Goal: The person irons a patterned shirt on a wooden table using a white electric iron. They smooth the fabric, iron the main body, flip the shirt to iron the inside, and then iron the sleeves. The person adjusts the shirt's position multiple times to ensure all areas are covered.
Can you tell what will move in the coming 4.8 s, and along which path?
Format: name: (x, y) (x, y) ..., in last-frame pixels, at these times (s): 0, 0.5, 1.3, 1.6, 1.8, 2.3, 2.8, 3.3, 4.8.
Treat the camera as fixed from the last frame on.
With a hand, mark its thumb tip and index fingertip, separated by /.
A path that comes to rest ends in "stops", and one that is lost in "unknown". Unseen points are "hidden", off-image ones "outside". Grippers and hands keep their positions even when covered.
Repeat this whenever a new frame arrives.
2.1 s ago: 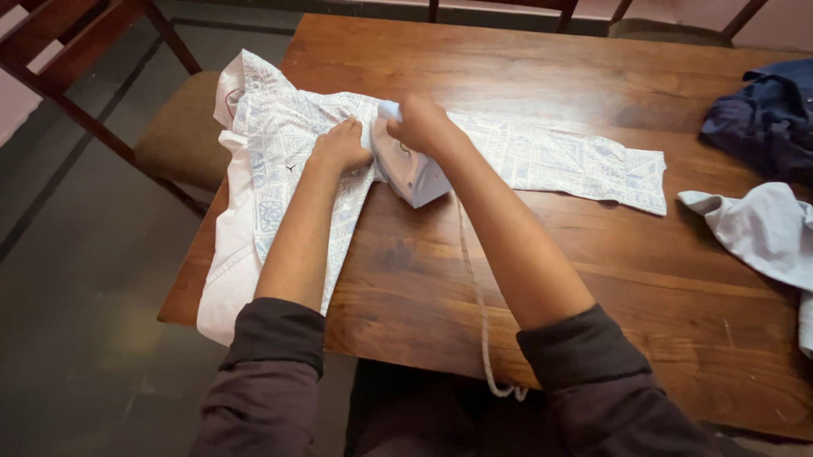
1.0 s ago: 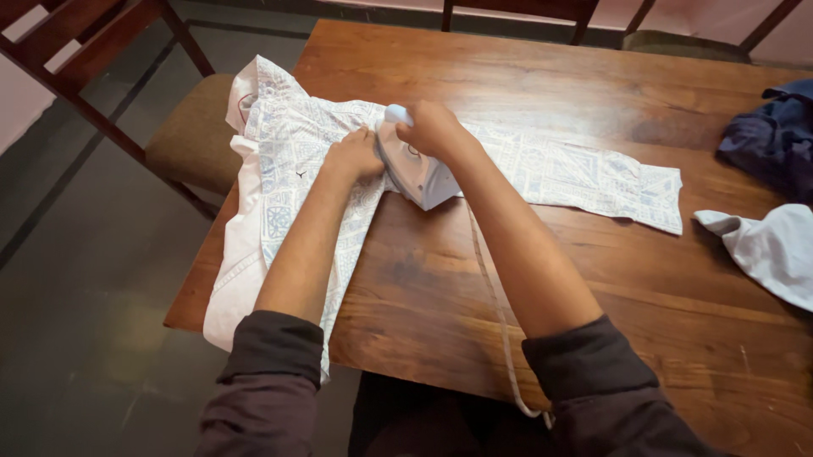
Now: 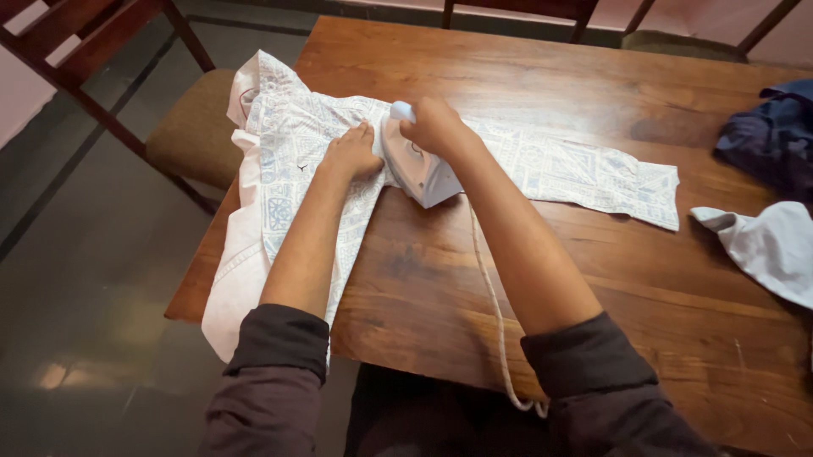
white electric iron: (419, 159) (432, 175) (438, 151) (446, 157) (457, 162) (469, 166) (471, 167) (470, 152) (499, 175)
left hand: (376, 161)/(367, 123) (383, 161)/(373, 126) (394, 172)/(387, 128) (394, 173)/(387, 127) (393, 172)/(385, 128) (389, 162)/(408, 131) (409, 177)/(407, 130) (406, 176)/(407, 133) (421, 181)/(425, 137)
right hand: (405, 127)/(416, 122) (420, 140)/(435, 141) (428, 115)/(440, 112) (435, 122)/(449, 119) (447, 127)/(460, 123) (459, 133)/(473, 128) (464, 133)/(476, 128) (462, 117)/(476, 114) (493, 139)/(509, 145)

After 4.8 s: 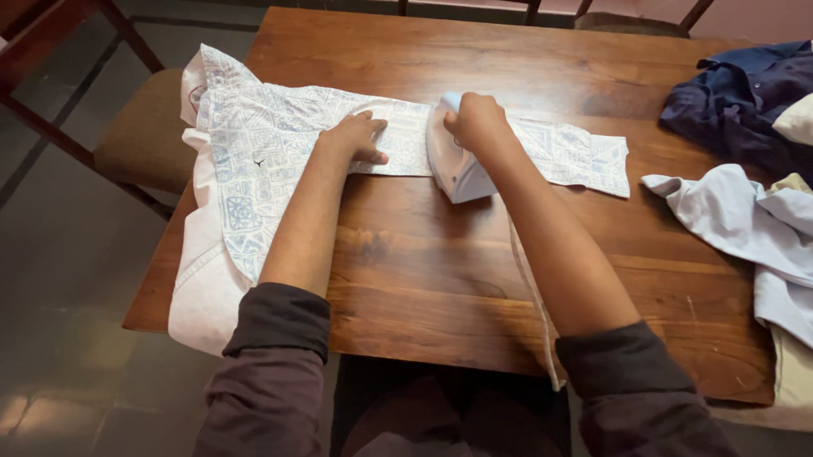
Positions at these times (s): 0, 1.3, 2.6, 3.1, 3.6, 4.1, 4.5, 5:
white electric iron: (459, 152) (488, 157) (497, 138) (506, 156) (513, 167) (519, 146) (527, 137) (540, 149)
right hand: (450, 118)/(466, 122) (484, 124)/(500, 125) (492, 102)/(507, 100) (502, 121)/(519, 121) (511, 132)/(528, 135) (522, 111)/(532, 115) (528, 103)/(541, 105) (543, 115)/(556, 116)

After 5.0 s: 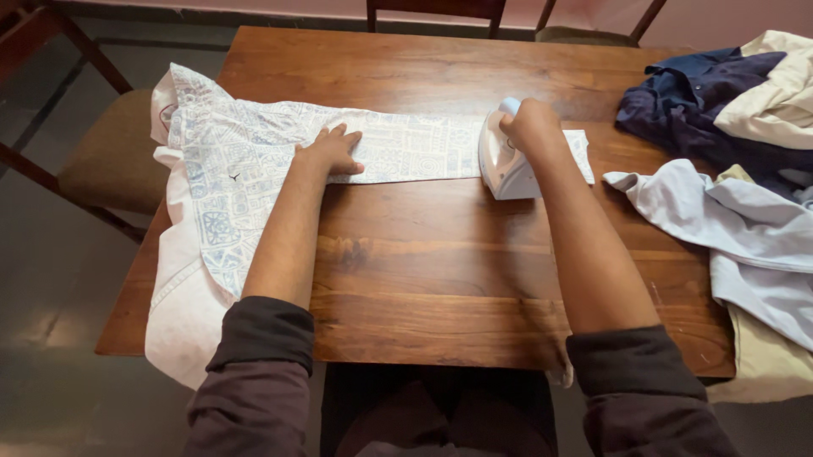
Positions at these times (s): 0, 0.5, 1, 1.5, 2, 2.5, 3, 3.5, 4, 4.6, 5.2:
white electric iron: (508, 152) (521, 158) (531, 149) (535, 142) (537, 149) (563, 156) (573, 148) (579, 141) (585, 146) (594, 162) (602, 177)
right hand: (508, 120)/(520, 121) (523, 127)/(536, 127) (536, 116)/(547, 118) (538, 109)/(556, 107) (542, 117)/(556, 115) (566, 124)/(579, 127) (578, 114)/(595, 113) (584, 106)/(603, 104) (591, 114)/(607, 110) (600, 129)/(617, 124) (608, 145)/(625, 142)

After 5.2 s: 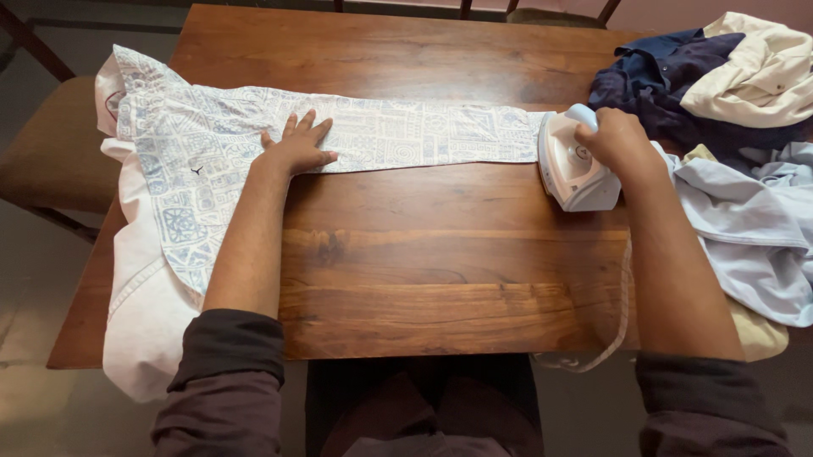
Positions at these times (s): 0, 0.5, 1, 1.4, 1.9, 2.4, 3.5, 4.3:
white electric iron: (575, 161) (571, 148) (569, 141) (570, 138) (569, 146) (577, 156) (571, 137) (580, 138)
right hand: (580, 129)/(597, 126) (577, 116)/(591, 112) (571, 110)/(588, 107) (571, 106)/(586, 103) (572, 115)/(587, 112) (577, 125)/(592, 120) (574, 105)/(591, 104) (587, 104)/(605, 103)

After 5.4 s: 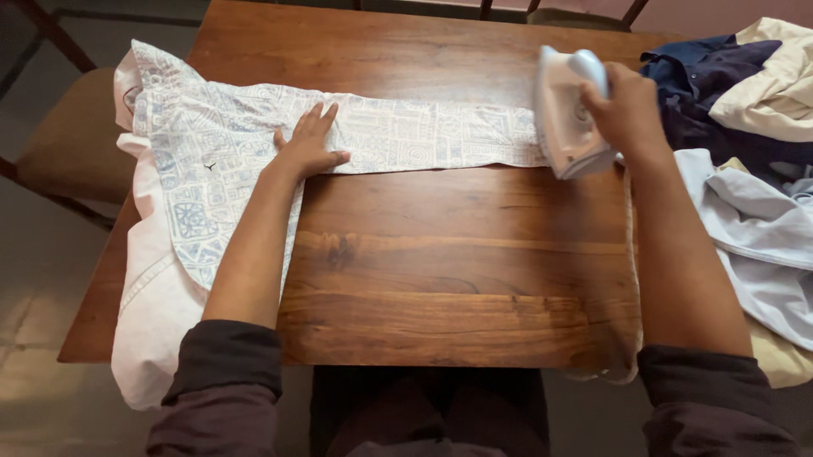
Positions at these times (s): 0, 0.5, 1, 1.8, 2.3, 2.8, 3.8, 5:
white electric iron: (573, 114) (410, 152) (368, 153) (335, 135) (326, 127) (311, 116) (340, 149) (320, 127)
left hand: (347, 160)/(333, 106) (284, 132)/(288, 116) (285, 137)/(276, 122) (276, 139)/(275, 129) (277, 140)/(276, 131) stops
right hand: (582, 85)/(597, 72) (403, 125)/(409, 108) (343, 128)/(353, 116) (311, 102)/(322, 95) (302, 92)/(309, 69) (282, 78)/(289, 60) (320, 116)/(320, 95) (295, 90)/(298, 69)

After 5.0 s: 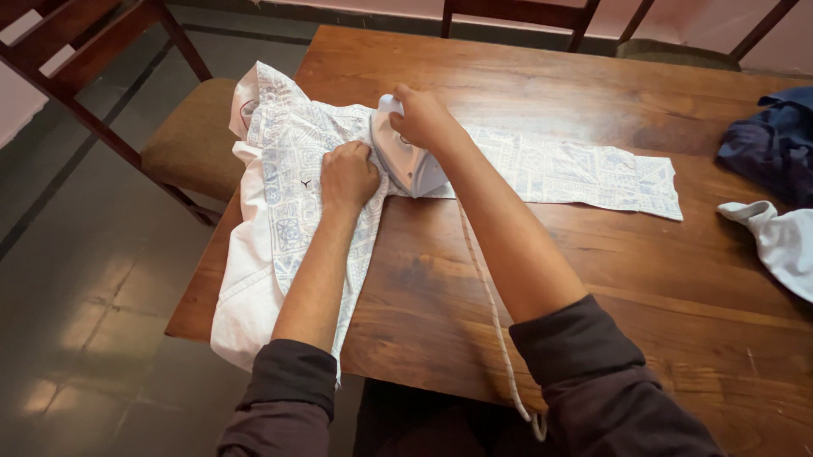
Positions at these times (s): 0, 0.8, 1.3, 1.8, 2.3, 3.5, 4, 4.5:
white electric iron: (408, 151) (425, 170) (501, 162) (491, 172) (436, 182) (419, 174) stops
white and blue patterned shirt: (330, 175) (330, 175) (331, 178) (339, 181) (332, 179) (329, 206) (328, 199) (327, 195)
left hand: (366, 162)/(367, 159) (372, 166)/(374, 153) (451, 195)/(452, 187) (484, 237)/(482, 217) (380, 200)/(371, 175) (382, 202)/(370, 172) (380, 199)/(369, 172) (371, 178)/(365, 161)
right hand: (393, 116)/(398, 97) (409, 135)/(415, 116) (491, 121)/(502, 97) (478, 132)/(486, 107) (421, 146)/(426, 126) (500, 140)/(503, 130) (607, 225)/(622, 200) (450, 155)/(459, 127)

